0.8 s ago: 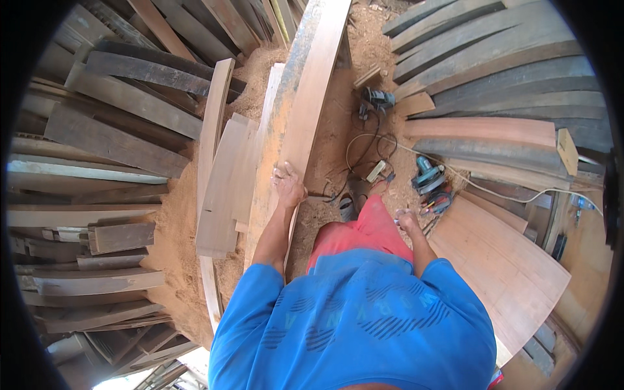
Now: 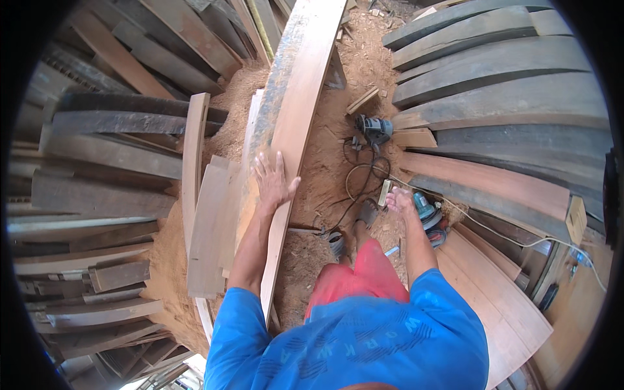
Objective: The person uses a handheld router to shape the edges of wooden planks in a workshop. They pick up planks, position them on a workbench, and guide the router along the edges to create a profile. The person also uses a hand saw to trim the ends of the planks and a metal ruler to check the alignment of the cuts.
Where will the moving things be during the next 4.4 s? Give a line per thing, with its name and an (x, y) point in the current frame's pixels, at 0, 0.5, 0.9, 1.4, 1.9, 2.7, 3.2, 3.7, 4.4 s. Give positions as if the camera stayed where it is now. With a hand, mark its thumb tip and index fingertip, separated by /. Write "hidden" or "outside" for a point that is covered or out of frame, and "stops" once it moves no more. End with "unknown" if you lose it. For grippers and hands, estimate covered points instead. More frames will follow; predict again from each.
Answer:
grey and blue handheld router: (373, 129) (373, 129) (375, 132) (369, 197) (307, 328) (352, 320) (310, 359) (285, 380) (288, 367)
left hand: (296, 181)/(275, 153) (305, 162)/(282, 125) (307, 163)/(284, 125) (314, 150)/(289, 122) (295, 265)/(308, 248) (305, 324)/(291, 315) (317, 357)/(288, 337) (287, 375)/(271, 358) (253, 347)/(232, 342)
right hand: (393, 186)/(391, 189) (386, 148)/(383, 155) (378, 141)/(377, 143) (376, 229)/(378, 219) (330, 341)/(331, 329) (365, 319)/(364, 316) (330, 363)/(328, 357) (301, 388)/(299, 382) (303, 369)/(304, 365)

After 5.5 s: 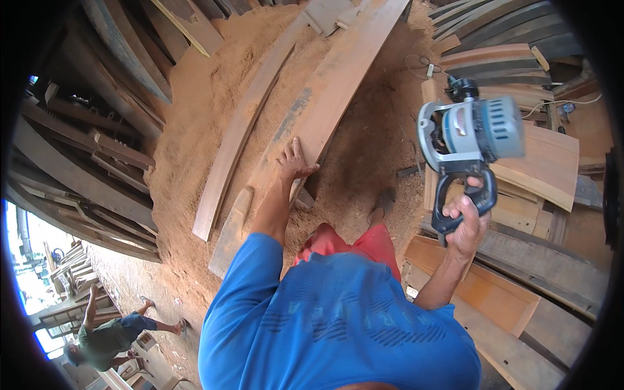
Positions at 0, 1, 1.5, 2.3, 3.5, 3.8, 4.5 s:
grey and blue handheld router: (468, 135) (378, 157) (356, 154) (346, 164) (346, 169) (345, 167) (354, 142)
long light wooden plank: (349, 68) (346, 97) (348, 100) (329, 102) stops
left hand: (318, 166)/(294, 139) (308, 142)/(298, 135) (301, 173)/(295, 146) (300, 178)/(302, 149) (303, 180)/(305, 151) stops
right hand: (467, 197)/(472, 178) (373, 198)/(376, 191) (344, 197)/(350, 191) (322, 208)/(330, 202) (313, 209)/(317, 206) (312, 208)/(316, 205) (325, 180)/(329, 177)

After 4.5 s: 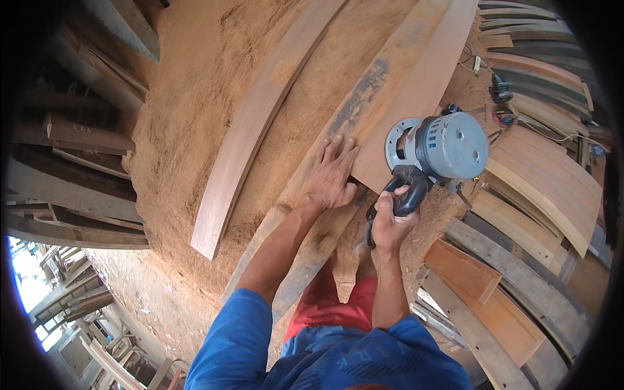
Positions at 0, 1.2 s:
grey and blue handheld router: (437, 150) (454, 96)
left hand: (348, 186)/(354, 146) (377, 136)/(364, 135)
right hand: (385, 195)/(392, 192) (410, 136)/(417, 128)

